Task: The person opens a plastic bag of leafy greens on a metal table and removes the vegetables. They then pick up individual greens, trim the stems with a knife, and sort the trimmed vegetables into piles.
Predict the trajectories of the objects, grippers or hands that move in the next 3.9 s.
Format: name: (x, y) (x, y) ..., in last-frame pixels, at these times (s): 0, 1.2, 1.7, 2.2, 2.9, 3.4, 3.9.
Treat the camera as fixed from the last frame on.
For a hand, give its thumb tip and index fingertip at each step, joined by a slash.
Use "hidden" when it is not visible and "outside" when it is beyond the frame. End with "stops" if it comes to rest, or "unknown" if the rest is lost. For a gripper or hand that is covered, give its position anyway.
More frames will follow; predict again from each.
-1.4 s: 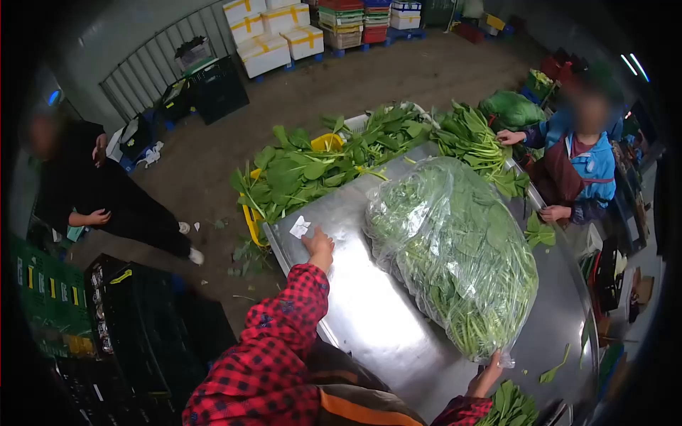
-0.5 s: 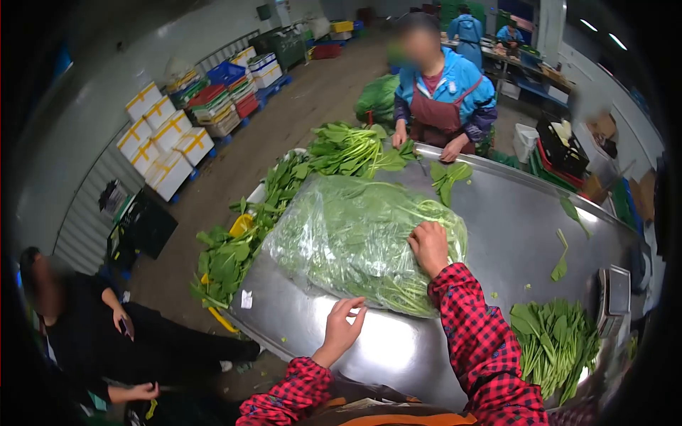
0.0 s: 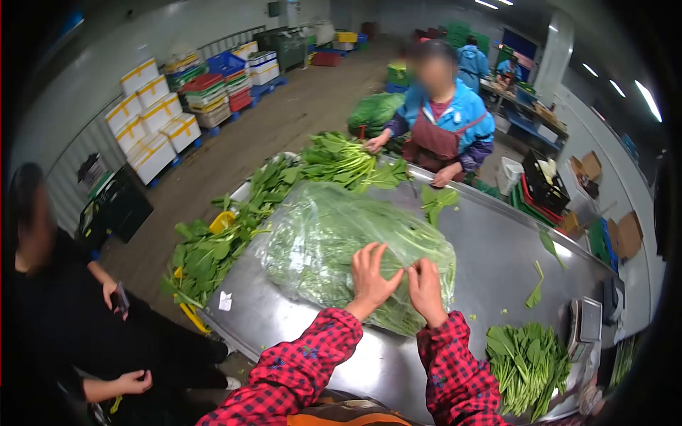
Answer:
clear plastic bag: (357, 253) (354, 275) (349, 270) (349, 266) (350, 261) (349, 269) (355, 266)
left hand: (398, 267)/(385, 245) (302, 288)/(294, 283) (298, 257)/(294, 252) (283, 243)/(280, 240) (280, 224)/(274, 222) (257, 229)/(254, 227) (301, 148)/(295, 131)
right hand: (408, 270)/(411, 269) (464, 313)/(466, 312) (426, 261)/(429, 258) (427, 260)/(431, 256) (425, 256)/(429, 248) (455, 252)/(458, 244) (463, 207)/(467, 216)

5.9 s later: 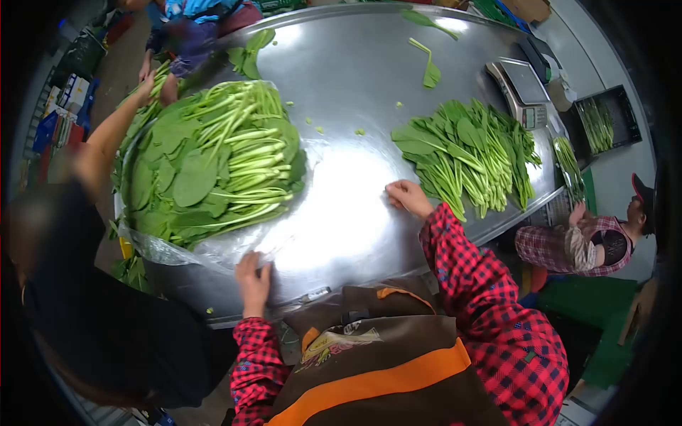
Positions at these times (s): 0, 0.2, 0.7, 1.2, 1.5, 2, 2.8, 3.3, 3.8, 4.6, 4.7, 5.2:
clear plastic bag: (240, 229) (246, 238) (246, 238) (246, 238) (246, 238) (246, 238) (246, 238) (246, 238) (232, 203) (292, 172) stops
large heap of leafy greens: (213, 165) (213, 165) (213, 165) (213, 165) (213, 165) (213, 165) (213, 165) (213, 165) (203, 155) stops
small curved knife: (309, 295) (309, 295) (314, 295) (312, 300) (325, 292) (318, 256) (369, 232) (323, 189) (305, 126) (370, 178) (374, 175) (367, 192)
bunch of leafy green stalks: hidden hidden hidden hidden hidden hidden hidden hidden hidden hidden (223, 197) (251, 220)
left hand: (267, 266)/(258, 255) (257, 270)/(244, 260) (317, 299)/(311, 291) (209, 272)/(200, 276) (175, 255)/(175, 258) (197, 290)/(194, 294) (298, 248)/(295, 246) (200, 228)/(217, 223) (197, 192)/(216, 187) (273, 180)/(268, 165) (272, 183)/(268, 170) (290, 210)/(284, 198)
right hand: (386, 191)/(387, 191) (412, 232)/(413, 230) (328, 295)/(318, 286) (332, 296)/(329, 286) (343, 287)/(342, 276) (336, 261)/(343, 258) (379, 240)/(382, 242) (324, 180)/(313, 189) (299, 131)/(289, 138) (370, 196)/(367, 198) (371, 195)/(369, 197) (368, 213)/(369, 214)

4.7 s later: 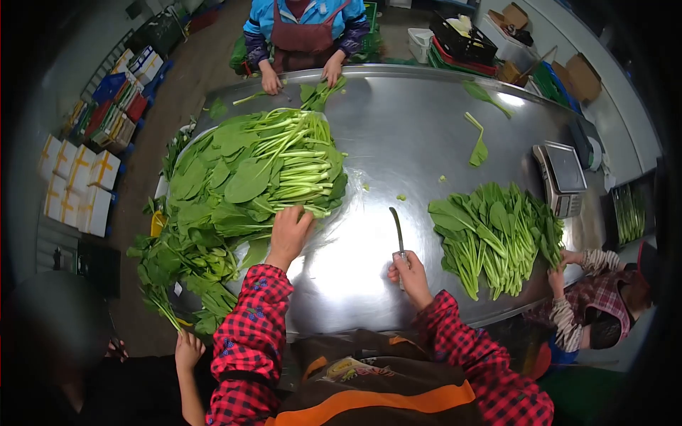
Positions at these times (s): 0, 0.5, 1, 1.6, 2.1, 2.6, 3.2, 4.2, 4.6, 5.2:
small curved knife: (401, 241) (390, 253) (339, 273) (382, 273) (384, 259) (364, 266) (373, 251) (385, 253) (348, 255) (349, 252)
bunch of leafy green stalks: (266, 222) (286, 250) (334, 309) (319, 289) (280, 226) (337, 292) (339, 300) (278, 253) (318, 299) (327, 309)
left hand: (311, 224)/(311, 212) (321, 252)/(319, 241) (334, 285)/(334, 280) (293, 258)/(302, 256) (315, 222)/(314, 208) (347, 275)/(341, 270) (340, 272)/(345, 267) (310, 245)/(305, 234) (328, 267)/(328, 262) (335, 276)/(328, 261)
right hand: (395, 257)/(392, 258) (387, 272)/(388, 273) (361, 283)/(357, 275) (383, 288)/(383, 285) (385, 277)/(384, 274) (378, 277)/(376, 271) (367, 272)/(365, 269) (385, 269)/(385, 268) (366, 264)/(365, 259) (352, 272)/(355, 265)

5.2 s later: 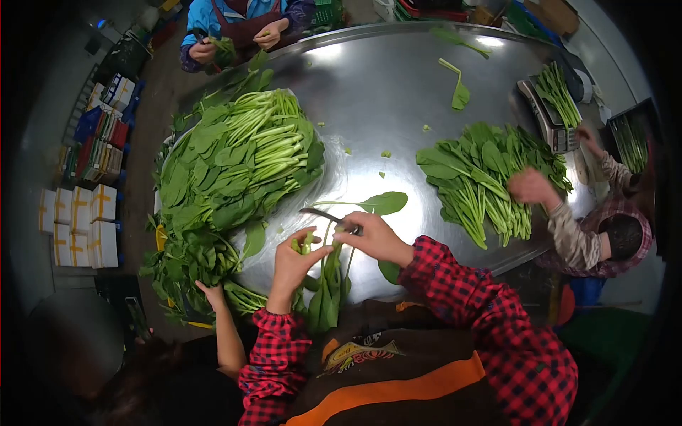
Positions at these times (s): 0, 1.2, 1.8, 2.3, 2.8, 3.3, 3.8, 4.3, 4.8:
small curved knife: (332, 218) (370, 196) (360, 208) (370, 199) (372, 204) (351, 199) (363, 202) (387, 211) (549, 197)
bunch of leafy green stalks: (323, 282) (265, 209) (312, 282) (296, 265) (261, 181) (316, 262) (318, 278) (364, 253) (517, 175)
left hand: (324, 247)/(315, 233) (290, 193)/(283, 180) (320, 240)/(319, 234) (303, 226)/(295, 223) (289, 159)/(282, 149) (300, 212)/(296, 206) (309, 231)/(308, 227) (360, 181)/(358, 177) (371, 205)/(367, 201)
right hand: (339, 239)/(343, 231) (370, 218)/(366, 214) (358, 232)/(353, 223) (366, 221)/(372, 214) (375, 222)/(378, 217) (367, 214)/(363, 208) (367, 216)/(366, 208) (369, 243)/(365, 233) (543, 174)/(532, 171)

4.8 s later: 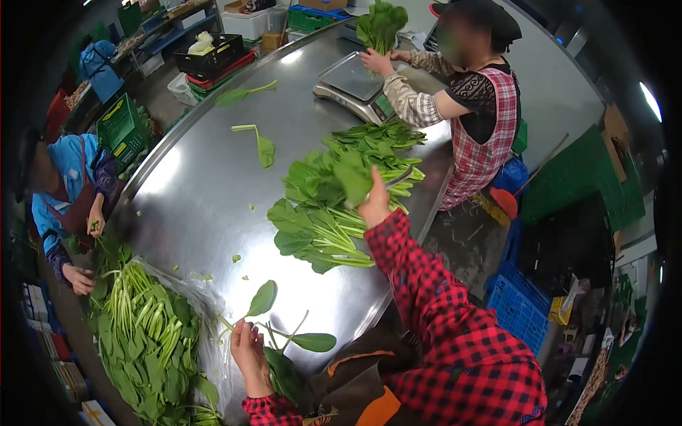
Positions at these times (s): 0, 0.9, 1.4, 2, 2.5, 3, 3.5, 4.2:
small curved knife: (396, 179) (285, 282) (275, 292) (234, 352) (229, 343) (237, 342) (255, 367) (252, 324)
bunch of leafy green stalks: (357, 179) (342, 193) stops
bunch of leafy green stalks: hidden (140, 329) (145, 332) (238, 382) (250, 379) (264, 377) (251, 380) (145, 340)
left hand: (244, 325)/(241, 321) (162, 327)/(158, 326) (152, 327)/(141, 319) (235, 365)/(230, 358) (250, 366)/(243, 361) (221, 359)/(206, 355) (257, 390)/(250, 373) (150, 334)/(139, 328)
right hand: (374, 166)/(364, 170) (274, 290)/(273, 289) (266, 305)/(266, 302) (245, 350)/(238, 347) (241, 360)/(244, 352) (249, 359)/(256, 359) (267, 372)/(271, 364) (264, 338)/(265, 329)

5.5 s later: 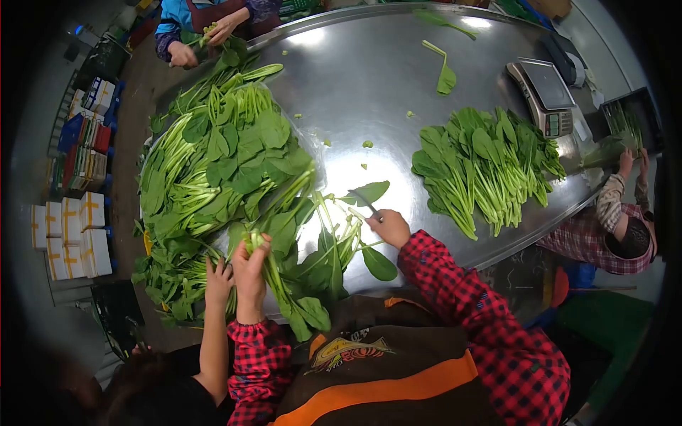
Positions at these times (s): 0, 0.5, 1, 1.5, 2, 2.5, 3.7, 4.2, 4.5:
small curved knife: (369, 206) (347, 207) (349, 219) (340, 159) (329, 170) (328, 211) (319, 206) (282, 254) (292, 277)
bunch of leafy green stalks: (279, 282) (307, 265) (310, 267) (305, 262) (296, 213) (308, 282) (296, 281) (282, 282) (288, 291)
left hand: (264, 242)/(266, 238) (331, 247)/(320, 231) (326, 242)/(317, 238) (298, 233)/(298, 235) (301, 232)/(288, 222) (312, 252)/(308, 246) (303, 260)/(292, 242) (251, 260)/(255, 251) (250, 290)/(243, 275)
right hand: (366, 223)/(373, 225) (344, 230)/(350, 220) (356, 238)/(357, 233) (332, 171)/(342, 174) (323, 194)/(328, 182) (321, 242)/(322, 233) (313, 241)/(319, 235) (290, 297)/(282, 272) (292, 293)/(288, 282)

